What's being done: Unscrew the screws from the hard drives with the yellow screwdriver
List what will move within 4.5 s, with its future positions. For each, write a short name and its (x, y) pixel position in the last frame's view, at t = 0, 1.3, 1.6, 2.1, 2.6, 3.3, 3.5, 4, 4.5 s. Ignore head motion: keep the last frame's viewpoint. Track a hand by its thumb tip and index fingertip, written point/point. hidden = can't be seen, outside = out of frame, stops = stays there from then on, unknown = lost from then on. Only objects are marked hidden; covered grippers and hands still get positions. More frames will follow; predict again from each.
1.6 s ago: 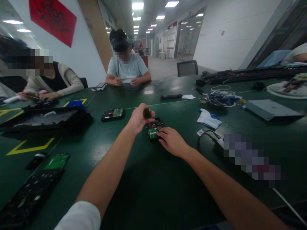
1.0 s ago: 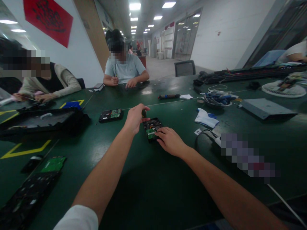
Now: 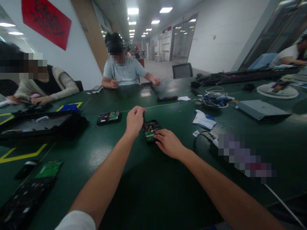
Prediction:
yellow and black screwdriver: (143, 116) (142, 114) (143, 118) (145, 119) (145, 120) (144, 119) (147, 117) (150, 114) (145, 119)
left hand: (142, 109)/(146, 113) (150, 112)/(147, 115) (148, 121)/(152, 118) (147, 122)/(147, 120) (146, 124)/(146, 120) (149, 123)/(148, 118) (150, 123)/(153, 115) (154, 121)/(152, 116) (149, 105)/(149, 115)
right hand: (157, 141)/(153, 137) (157, 141)/(153, 136) (157, 141)/(153, 136) (156, 142)/(153, 136) (156, 142)/(153, 137) (156, 142)/(153, 136) (157, 142)/(153, 136) (157, 142)/(153, 136) (161, 133)/(160, 133)

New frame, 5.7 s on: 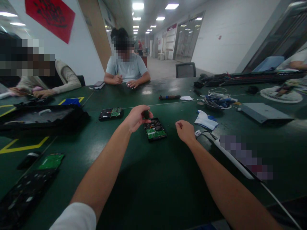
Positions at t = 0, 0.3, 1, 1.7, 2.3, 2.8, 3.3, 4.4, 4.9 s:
left hand: (149, 108)/(150, 110) (153, 109)/(155, 112) (149, 107)/(151, 111) (148, 107)/(151, 111) (147, 107)/(149, 110) (148, 108)/(151, 111) stops
right hand: (177, 124)/(175, 125) (165, 128)/(165, 126) (165, 129)/(163, 132) stops

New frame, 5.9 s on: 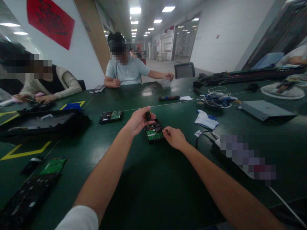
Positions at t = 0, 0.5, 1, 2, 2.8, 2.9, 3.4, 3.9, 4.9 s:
left hand: (151, 107)/(150, 111) (147, 108)/(148, 111) (144, 108)/(147, 113) (147, 109)/(150, 113) stops

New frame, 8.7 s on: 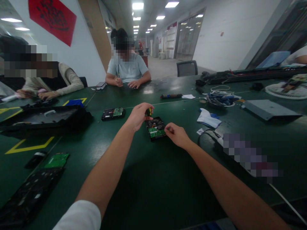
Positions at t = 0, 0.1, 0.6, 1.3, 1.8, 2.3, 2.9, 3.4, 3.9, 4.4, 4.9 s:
left hand: (152, 105)/(153, 108) (151, 105)/(154, 108) (153, 106)/(156, 109) (145, 104)/(148, 107) (151, 105)/(154, 109) (154, 107)/(154, 109) (151, 106)/(155, 107) (149, 113)/(150, 97) (150, 111)/(153, 101) (156, 115)/(155, 107) (155, 113)/(156, 107)

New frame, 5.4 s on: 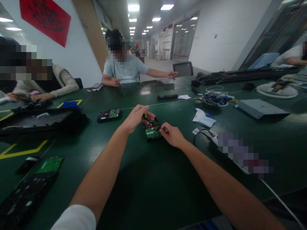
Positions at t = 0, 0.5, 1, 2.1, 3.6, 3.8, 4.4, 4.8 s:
left hand: (150, 105)/(148, 110) (147, 106)/(149, 109) (143, 103)/(145, 113) (150, 101)/(149, 111) (147, 98)/(146, 109) (147, 99)/(145, 109) (148, 99)/(146, 109) (145, 99)/(145, 109)

